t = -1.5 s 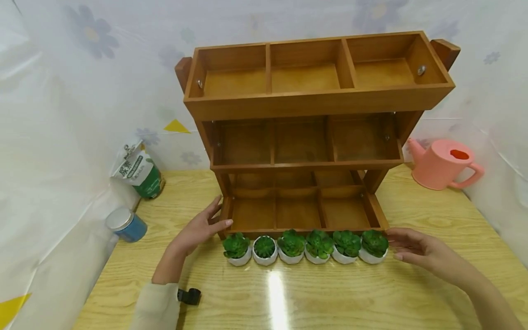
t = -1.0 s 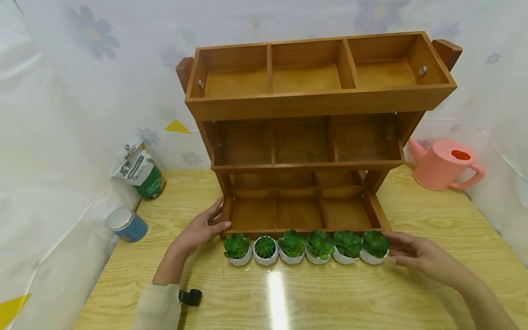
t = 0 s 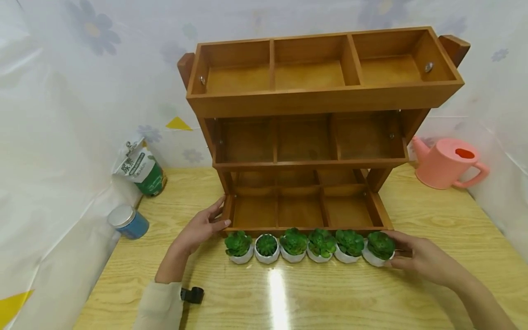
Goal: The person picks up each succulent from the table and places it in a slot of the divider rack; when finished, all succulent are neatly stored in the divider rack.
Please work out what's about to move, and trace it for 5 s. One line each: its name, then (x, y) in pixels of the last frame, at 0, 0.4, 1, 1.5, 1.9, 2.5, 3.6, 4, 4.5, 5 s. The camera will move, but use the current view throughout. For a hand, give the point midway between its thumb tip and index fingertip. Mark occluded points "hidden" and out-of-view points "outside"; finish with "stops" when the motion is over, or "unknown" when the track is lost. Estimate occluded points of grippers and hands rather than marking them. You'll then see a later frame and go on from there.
succulent in white pot: (379, 248) (386, 248) (393, 231) (387, 220) (381, 212) (368, 208) (348, 204) stops
right hand: (383, 247) (393, 246) (401, 232) (394, 220) (390, 213) (375, 207) (353, 203) (351, 204) (356, 203) (370, 211)

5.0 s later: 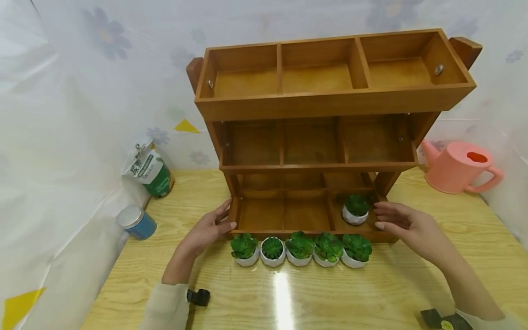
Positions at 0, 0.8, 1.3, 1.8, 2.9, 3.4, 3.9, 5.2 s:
succulent in white pot: (356, 251) (356, 251) (356, 251) (357, 252) (362, 252) (366, 239) (358, 222) (321, 207)
right hand: (378, 215) (380, 240) (374, 245) (366, 250) (364, 250) (369, 238) (362, 221) (324, 207)

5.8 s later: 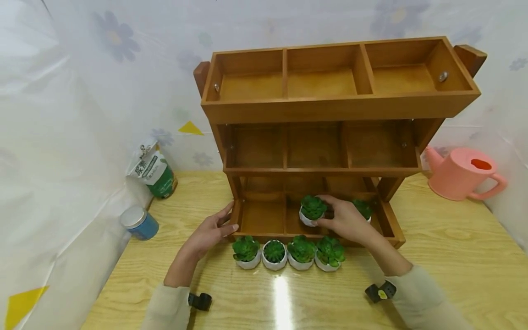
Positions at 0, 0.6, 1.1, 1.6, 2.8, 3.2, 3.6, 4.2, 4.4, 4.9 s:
right hand: (316, 210) (310, 209) (311, 210) (328, 208) (350, 249) (342, 253) (337, 255) (332, 260) (333, 259) (338, 252)

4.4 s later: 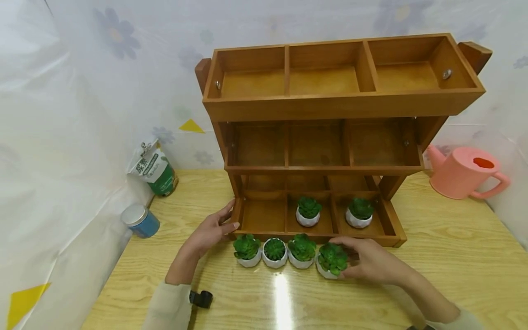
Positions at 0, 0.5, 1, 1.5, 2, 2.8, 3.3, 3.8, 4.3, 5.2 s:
succulent in white pot: (332, 261) (337, 252) (332, 235) (319, 225) (298, 210) (268, 203) (259, 207) stops
right hand: (334, 258) (339, 250) (337, 233) (324, 223) (302, 209) (269, 202) (262, 205) (259, 207) (261, 203) (303, 215)

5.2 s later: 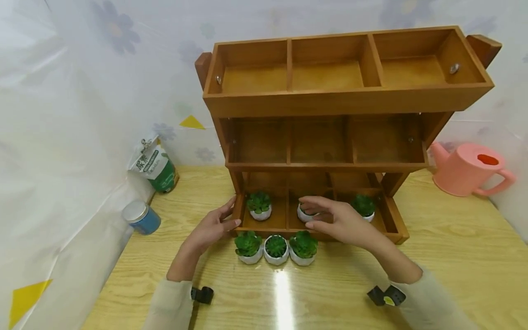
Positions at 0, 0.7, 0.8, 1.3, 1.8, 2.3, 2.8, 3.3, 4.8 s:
succulent in white pot: (303, 247) (303, 247) (303, 247) (303, 247) (303, 252) (304, 255) (304, 255) (310, 252) (350, 210)
right hand: (305, 213) (329, 235) (328, 239) (317, 247) (314, 250) (305, 255) (305, 255) (311, 253) (352, 212)

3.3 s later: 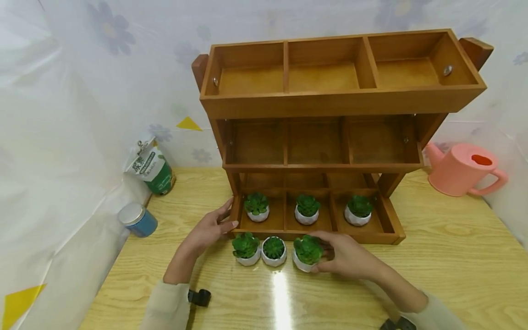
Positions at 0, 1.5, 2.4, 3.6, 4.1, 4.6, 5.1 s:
succulent in white pot: (308, 253) (347, 210) (387, 164) (379, 134) (380, 135) (383, 145) (383, 148)
right hand: (308, 254) (349, 213) (390, 169) (381, 129) (383, 134) (385, 136) (411, 148)

